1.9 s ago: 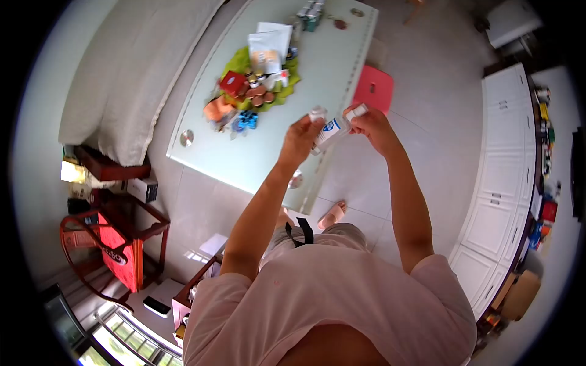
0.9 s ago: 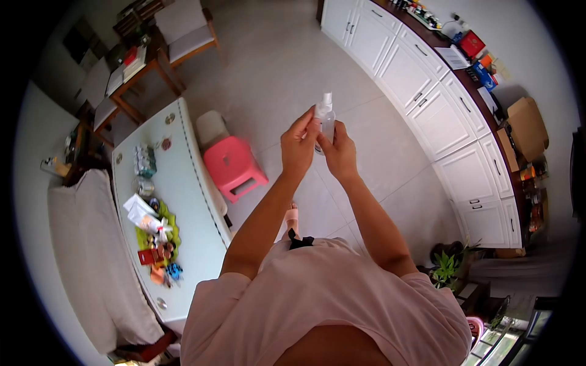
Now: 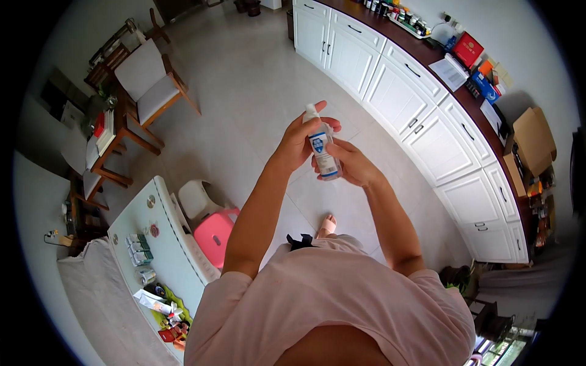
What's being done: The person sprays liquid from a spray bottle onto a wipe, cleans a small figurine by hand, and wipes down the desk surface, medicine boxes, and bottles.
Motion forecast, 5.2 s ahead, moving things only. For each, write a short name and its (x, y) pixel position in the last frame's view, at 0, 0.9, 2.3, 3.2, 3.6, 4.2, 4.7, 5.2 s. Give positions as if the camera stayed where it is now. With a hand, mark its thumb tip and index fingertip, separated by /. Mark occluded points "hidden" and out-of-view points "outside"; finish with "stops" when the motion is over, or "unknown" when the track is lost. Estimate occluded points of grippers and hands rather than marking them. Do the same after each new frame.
round clear spray bottle with blue and white label: (321, 148) (337, 15) outside outside outside stops
crumpled white wipe: (309, 117) (324, 20) (337, 0) outside outside outside outside outside
left hand: (317, 116)/(326, 106) (328, 15)/(328, 16) outside/(341, 4) outside outside outside outside outside
right hand: (327, 142)/(313, 147) (334, 17)/(333, 18) outside outside outside stops

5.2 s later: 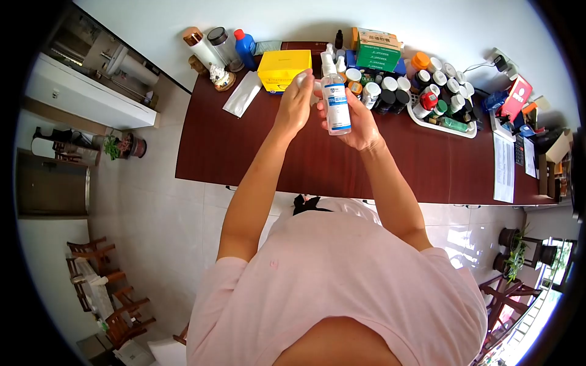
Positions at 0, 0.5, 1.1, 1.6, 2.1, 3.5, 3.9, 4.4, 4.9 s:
round clear spray bottle with blue and white label: (336, 101) (340, 92) (335, 95) (332, 102) (332, 107) (331, 115) (331, 115) (339, 114) (340, 117)
crumpled white wipe: (306, 81) (304, 104) (306, 109) (304, 111) (325, 103) (280, 115) (291, 93) (325, 83) (325, 85)
left hand: (312, 75)/(314, 72) (308, 98)/(310, 91) (318, 108)/(313, 94) (319, 108)/(314, 94) (336, 98)/(329, 90) (271, 98)/(281, 118) (295, 85)/(302, 87) (316, 78)/(330, 75) (315, 79)/(331, 75)
right hand: (347, 87)/(321, 92) (351, 83)/(327, 79) (353, 86)/(331, 79) (348, 94)/(325, 83) (343, 96)/(322, 85) (343, 97)/(310, 92) (343, 98)/(312, 93) (353, 98)/(326, 97) (354, 101)/(326, 98)

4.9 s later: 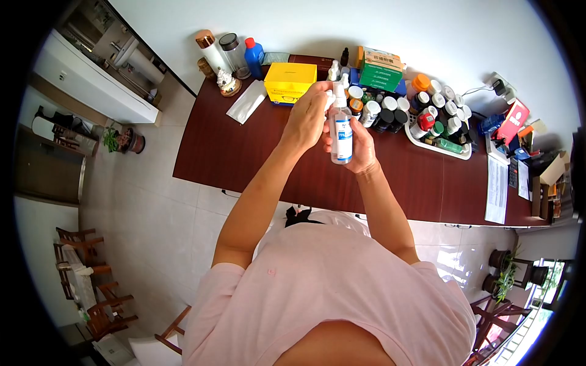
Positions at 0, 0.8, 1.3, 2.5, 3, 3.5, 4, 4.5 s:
left hand: (321, 93)/(335, 91) (340, 96)/(334, 103) (333, 93)/(337, 108) (329, 95)/(330, 105) (327, 95)/(326, 110) stops
right hand: (355, 117)/(328, 112) (351, 117)/(331, 112) (359, 113)/(330, 118) (348, 116)/(323, 113) (345, 117)/(322, 116) stops

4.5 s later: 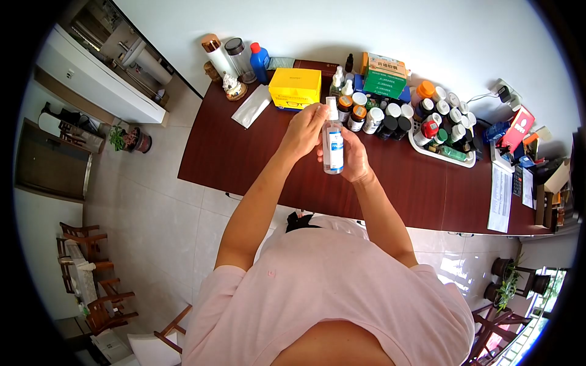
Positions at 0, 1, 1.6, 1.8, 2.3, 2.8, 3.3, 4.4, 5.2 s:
round clear spray bottle with blue and white label: (333, 142) (342, 132) (361, 134) (361, 134) (376, 149) stops
square clear spray bottle with blue label: (336, 82) (336, 82) (336, 82) (336, 82) (341, 80) (333, 81) (332, 82) (315, 103) (318, 108)
crumpled white wipe: hidden (317, 123) (339, 125) (338, 125) (336, 76) (325, 66) (303, 49) (308, 72) (305, 72)
left hand: (325, 106)/(326, 119) (330, 120)/(331, 119) (354, 132)/(353, 121) (352, 130)/(352, 123) (340, 79)/(335, 70) (329, 69)/(323, 64) (320, 52)/(318, 52) (325, 69)/(323, 56) (329, 75)/(330, 80)
right hand: (345, 127)/(321, 128) (352, 118)/(333, 113) (362, 129)/(359, 112) (361, 132)/(361, 116) (366, 154)/(379, 144) (370, 153)/(383, 142) (341, 111)/(362, 90) (324, 103)/(308, 113) (339, 110)/(313, 112)

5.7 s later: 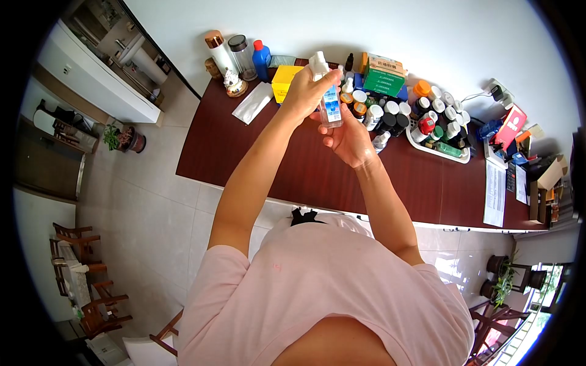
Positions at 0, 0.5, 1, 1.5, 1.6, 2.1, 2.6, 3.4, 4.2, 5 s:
round clear spray bottle with blue and white label: (380, 143) (380, 143) (380, 143) (380, 143) (380, 143) (380, 143) (378, 143) (397, 145) (398, 146) (404, 151)
square clear spray bottle with blue label: (330, 98) (325, 99) (334, 90) (336, 102) (335, 111) (348, 126) (363, 132) (380, 131) (401, 136) (382, 143)
crumpled white wipe: (316, 68) (314, 69) (320, 83) (331, 103) (320, 98) (333, 115) (347, 122) (361, 115) (380, 114) (360, 135)
left hand: (338, 71)/(335, 74) (331, 74)/(325, 78) (324, 87)/(322, 76) (336, 111)/(326, 88) (323, 103)/(325, 100) (346, 120)/(341, 125) (356, 128)/(353, 130) (370, 121)/(365, 127) (387, 120)/(378, 127) (365, 145)/(363, 135)
right hand: (346, 103)/(322, 106) (340, 105)/(321, 104) (343, 99)/(330, 95) (348, 109)/(332, 111) (345, 116)/(328, 120) (369, 154)/(363, 154) (368, 153)/(383, 142) (396, 152)/(389, 146) (391, 156)/(382, 148) (397, 160)/(389, 150)

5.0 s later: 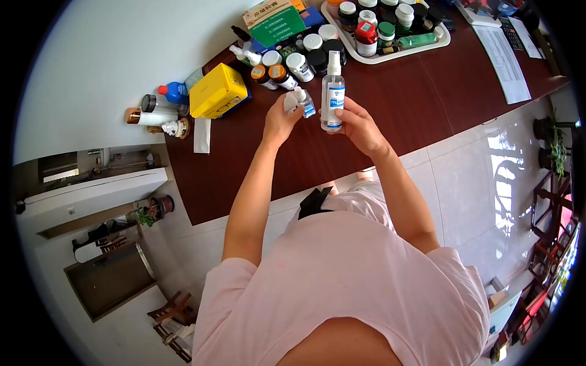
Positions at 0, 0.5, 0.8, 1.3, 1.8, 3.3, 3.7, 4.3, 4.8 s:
round clear spray bottle with blue and white label: (333, 98) (320, 97) (318, 99) (322, 100) (318, 100) (311, 116) (312, 120) (311, 126) (299, 126)
crumpled white wipe: (290, 102) (278, 111) (262, 115) (260, 118) (269, 128) stops
left hand: (303, 108)/(297, 97) (291, 113)/(285, 100) (261, 107)/(270, 108) (264, 116)/(265, 113) (259, 102)/(257, 97) (302, 78)/(311, 78) (284, 73)/(296, 56) (254, 78)/(258, 85) (243, 86)/(246, 90)
right hand: (338, 109)/(325, 101) (327, 109)/(315, 99) (326, 111)/(314, 100) (329, 112)/(315, 101) (326, 112)/(313, 101) (315, 127)/(304, 115) (321, 130)/(303, 118) (322, 131)/(302, 121) (312, 133)/(293, 120)

